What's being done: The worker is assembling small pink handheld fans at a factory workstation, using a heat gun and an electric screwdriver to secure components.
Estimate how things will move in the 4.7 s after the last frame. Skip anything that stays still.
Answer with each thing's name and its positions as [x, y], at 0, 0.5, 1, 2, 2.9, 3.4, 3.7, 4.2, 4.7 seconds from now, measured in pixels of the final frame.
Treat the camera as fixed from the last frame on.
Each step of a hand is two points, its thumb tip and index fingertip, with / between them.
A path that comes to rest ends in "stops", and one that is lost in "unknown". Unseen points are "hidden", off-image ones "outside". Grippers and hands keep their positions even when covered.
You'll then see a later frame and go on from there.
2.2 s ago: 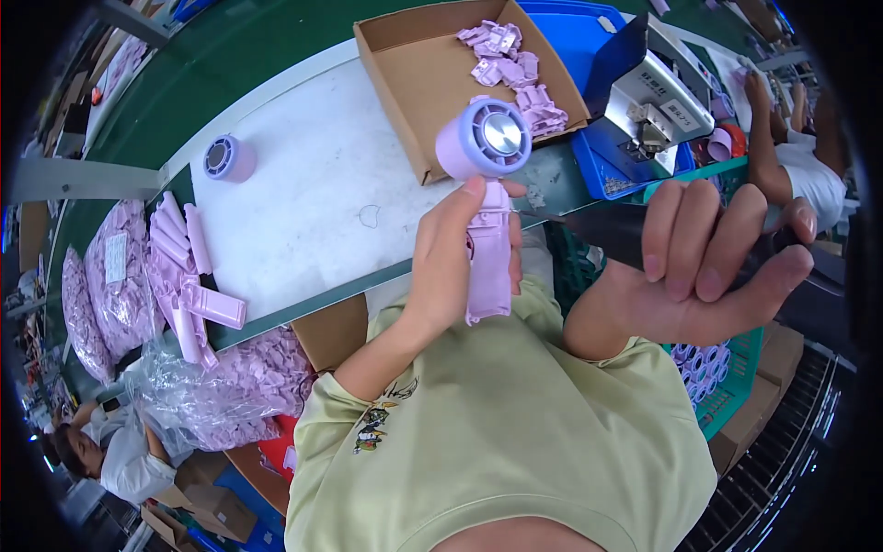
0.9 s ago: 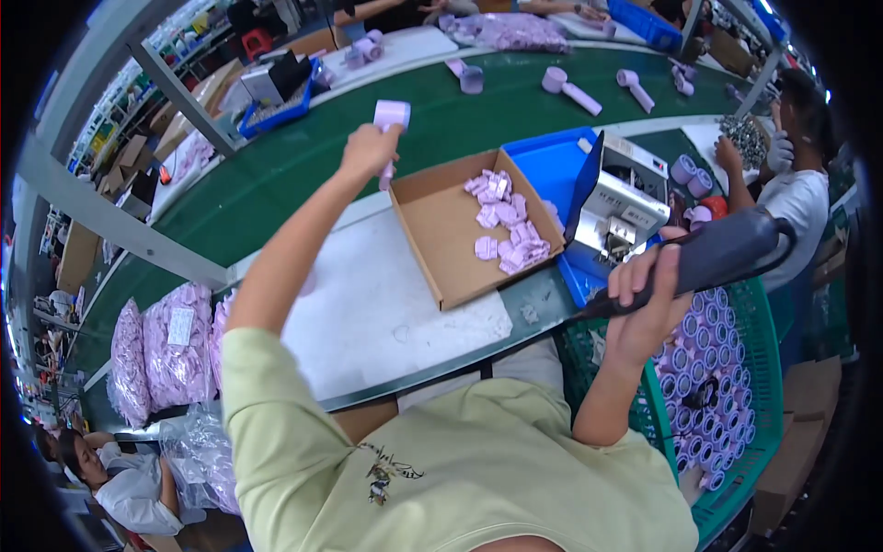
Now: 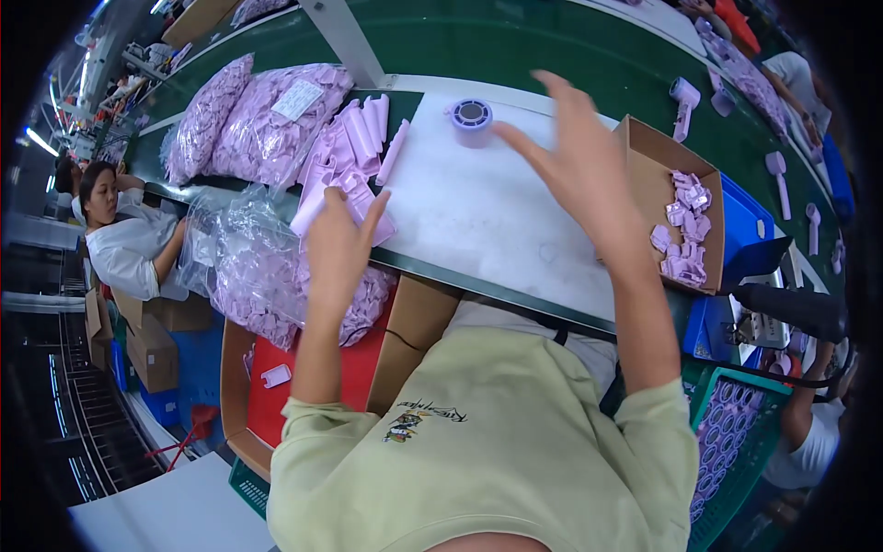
black electric screwdriver: [786, 306] [786, 306] [786, 306] [786, 306] [786, 306] [786, 306] [786, 306] [813, 379] [770, 397]
round purple fan head: [472, 121] [507, 147] [585, 256] [541, 184] [561, 214] [570, 236] [541, 171] [580, 232] [638, 255]
pink fan handle shell: [312, 210] [447, 257] [516, 302] [521, 277] [559, 305] [588, 313] [554, 283] [548, 321] [587, 337]
small pink hinge cover: hidden hidden hidden [668, 246] [621, 266] [577, 283] [532, 239] [552, 290] hidden
left hand: [382, 203]/[353, 207] [472, 251]/[474, 234] [559, 289]/[559, 302] [491, 197]/[569, 215] [568, 276]/[587, 257] [585, 283]/[600, 264] [510, 209]/[553, 219] [550, 255]/[579, 280] [620, 278]/[633, 304]
right hand: [510, 129]/[548, 83] [524, 177]/[507, 125] [604, 280]/[576, 250] [664, 256]/[668, 239] [578, 297]/[580, 268] [577, 307]/[557, 304] [795, 281]/[814, 319] [815, 351]/[815, 354] [812, 405]/[813, 389]

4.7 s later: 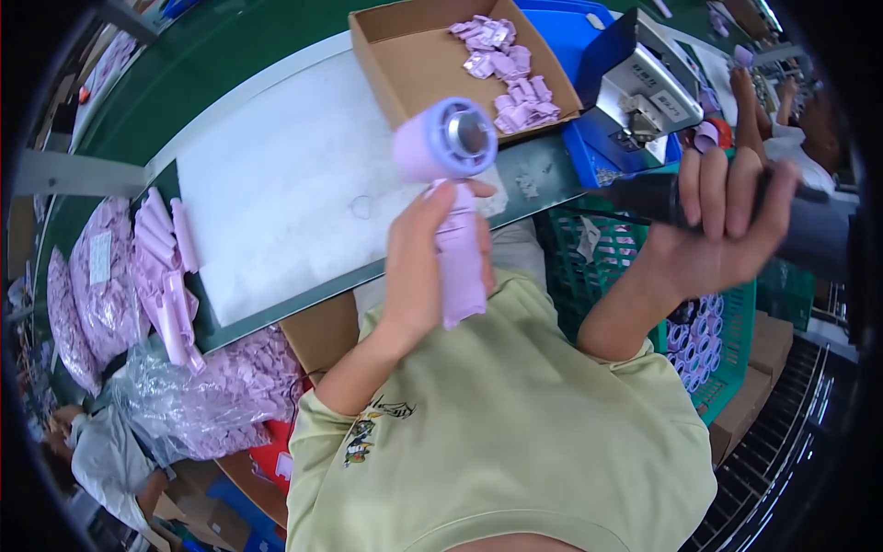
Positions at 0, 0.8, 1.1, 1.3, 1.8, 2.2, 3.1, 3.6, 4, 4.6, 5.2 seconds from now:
black electric screwdriver: [731, 214] [693, 250] [712, 245] [742, 222] [690, 50] stops
round purple fan head: [446, 141] [477, 146] [456, 136] [419, 19] outside stops
pink fan handle shell: [459, 258] [492, 266] [481, 253] [398, 145] outside stops
round purple fan head: hidden hidden hidden hidden [798, 136] [721, 101] [810, 114] [256, 186] [284, 159] [295, 223] [279, 203]
pink fan handle shell: hidden hidden hidden hidden hidden hidden hidden hidden [259, 226] [346, 282] [357, 281]
round purple fan head: hidden hidden hidden hidden [722, 90] [722, 90] [795, 97] [314, 160] [306, 133] [296, 131] [296, 131]
left hand: [437, 184]/[481, 192] [474, 194]/[518, 205] [467, 178]/[503, 191] [417, 52]/[428, 89] outside [271, 27]/[269, 26] [170, 212]/[151, 205] [204, 211]/[190, 202] [275, 234]/[260, 209] [375, 254]/[383, 256] [333, 243]/[395, 220]
right hand: [789, 180]/[783, 163] [774, 254]/[756, 229] [781, 268]/[766, 233] [793, 218]/[782, 186] [692, 281]/[688, 223] [697, 91]/[718, 85] [790, 116]/[785, 80] [307, 223]/[295, 122] [313, 166]/[319, 97] [414, 206]/[357, 168] [484, 69]/[473, 36]

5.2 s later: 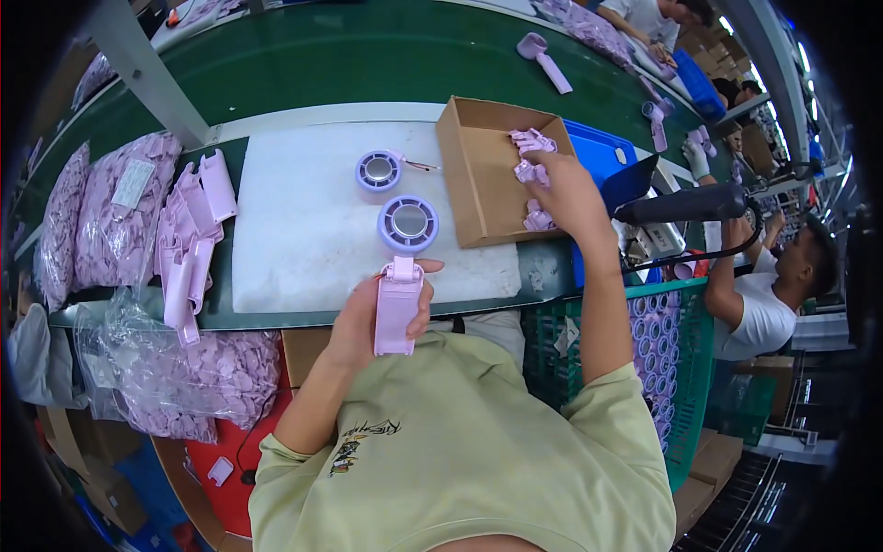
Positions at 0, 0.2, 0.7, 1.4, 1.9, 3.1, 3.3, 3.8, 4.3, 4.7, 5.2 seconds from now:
black electric screwdriver: [686, 204] [686, 204] [686, 204] [686, 204] [686, 204] [686, 204] [686, 204] [686, 204] [717, 280] [720, 271] [677, 332]
round purple fan head: [408, 225] [415, 219] [417, 203] [439, 202] [499, 220] [502, 217] [504, 219] [438, 183] [500, 188] [554, 226] [542, 238]
pink fan handle shell: [397, 312] [406, 306] [445, 266] [462, 285] [501, 304] [511, 267] [506, 270] [484, 254] [489, 289] [523, 314] [518, 320]
small pink hinge cover: [530, 171] [526, 178] [478, 245] [450, 258] [482, 290] [472, 252] [451, 255] [431, 230] hidden hidden hidden
left hand: [393, 273]/[439, 274] [381, 257]/[440, 251] [441, 267]/[449, 228] [448, 290]/[465, 238] [485, 296]/[486, 228] [463, 234]/[496, 233] [438, 234]/[481, 241] [400, 205]/[443, 204] [445, 240]/[469, 229] [495, 269]/[510, 267] [523, 268]/[538, 278]
right hand: [532, 177]/[533, 148] [528, 185]/[522, 169] [490, 230]/[489, 205] [474, 277]/[478, 248] [485, 300]/[490, 281] [468, 293]/[482, 277] [461, 299]/[473, 281] [552, 241]/[626, 222] [717, 247]/[724, 238] [715, 237]/[718, 236] [741, 329]/[731, 305]

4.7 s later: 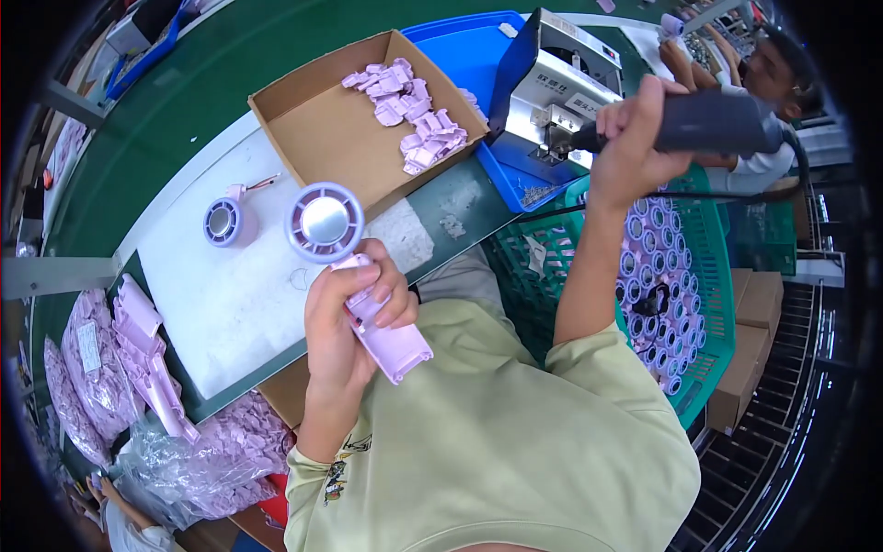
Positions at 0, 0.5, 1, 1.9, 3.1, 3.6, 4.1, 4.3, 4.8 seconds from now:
black electric screwdriver: [683, 124] [610, 295] [523, 341] [721, 233] [495, 25] stops
round purple fan head: [326, 222] [352, 225] [359, 239] [212, 67] [195, 53] stops
pink fan handle shell: [385, 324] [402, 318] [409, 335] [203, 175] [216, 80] stops
round purple fan head: [229, 222] [229, 222] [229, 222] [229, 222] [256, 241] [258, 281] [282, 281] [242, 277] [255, 247]
pink fan handle shell: hidden hidden hidden hidden [126, 282] [290, 360] [300, 365] [282, 364] [317, 331]
left hand: [360, 264]/[379, 249] [399, 239]/[429, 238] [411, 247]/[443, 249] [234, 91]/[246, 116] [137, 282]/[116, 275] [281, 339]/[306, 322] [279, 332]/[323, 313] [229, 356]/[287, 289] [297, 320]/[312, 258]
right hand: [655, 77]/[661, 74] [748, 241]/[716, 213] [682, 281]/[638, 241] [743, 232]/[723, 186] [273, 266]/[256, 234] [282, 302]/[232, 265] [316, 226]/[277, 187] [396, 94]/[381, 77] [410, 75]/[389, 59]

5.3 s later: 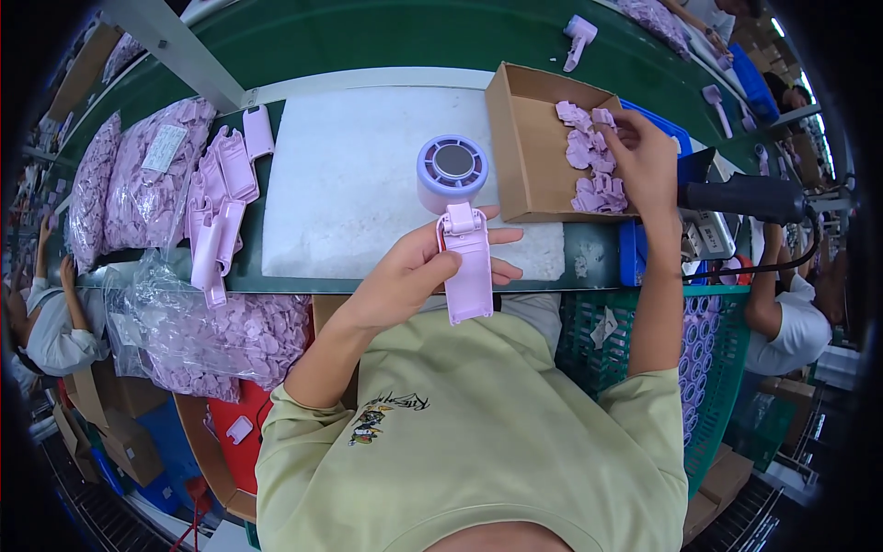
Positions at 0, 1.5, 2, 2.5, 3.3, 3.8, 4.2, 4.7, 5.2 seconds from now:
black electric screwdriver: [742, 197] [742, 197] [742, 197] [748, 201] [763, 308] [769, 280] stops
round purple fan head: [451, 170] [500, 230] [473, 202] [493, 155] [518, 203] [530, 216] stops
pink fan handle shell: [468, 269] [549, 293] [524, 287] [517, 266] [513, 303] [525, 315] [527, 311] stops
small pink hinge cover: [603, 119] [553, 278] [519, 252] [512, 226] hidden hidden hidden hidden hidden
left hand: [462, 260]/[494, 213] [540, 289]/[552, 234] [536, 232]/[557, 224] [502, 192]/[529, 200] [529, 239]/[549, 249] [545, 255]/[558, 263] unknown
right hand: [604, 134]/[607, 115] [564, 271]/[566, 246] [520, 281]/[497, 296] [725, 176]/[741, 181] [766, 277]/[770, 271] [765, 244]/[770, 246] stops

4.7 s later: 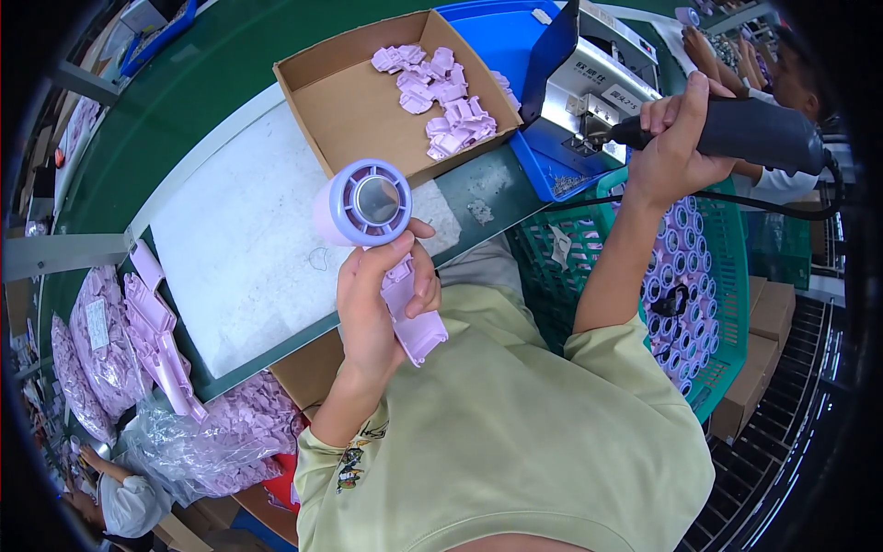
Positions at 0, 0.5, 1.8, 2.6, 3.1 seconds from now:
black electric screwdriver: [720, 130] [720, 129] [679, 276] [637, 295] [623, 313]
round purple fan head: [363, 203] [363, 207] [437, 171] [439, 177] [416, 178]
pink fan handle shell: [413, 308] [414, 308] [470, 283] [475, 299] [463, 301]
left hand: [397, 239]/[426, 232] [398, 239]/[426, 235] [472, 208]/[496, 213] [482, 218]/[504, 225] [460, 218]/[484, 219]
right hand: [698, 80]/[703, 78] [691, 78]/[699, 74] [779, 242]/[773, 217] [748, 252]/[733, 241] [740, 297]/[719, 279]

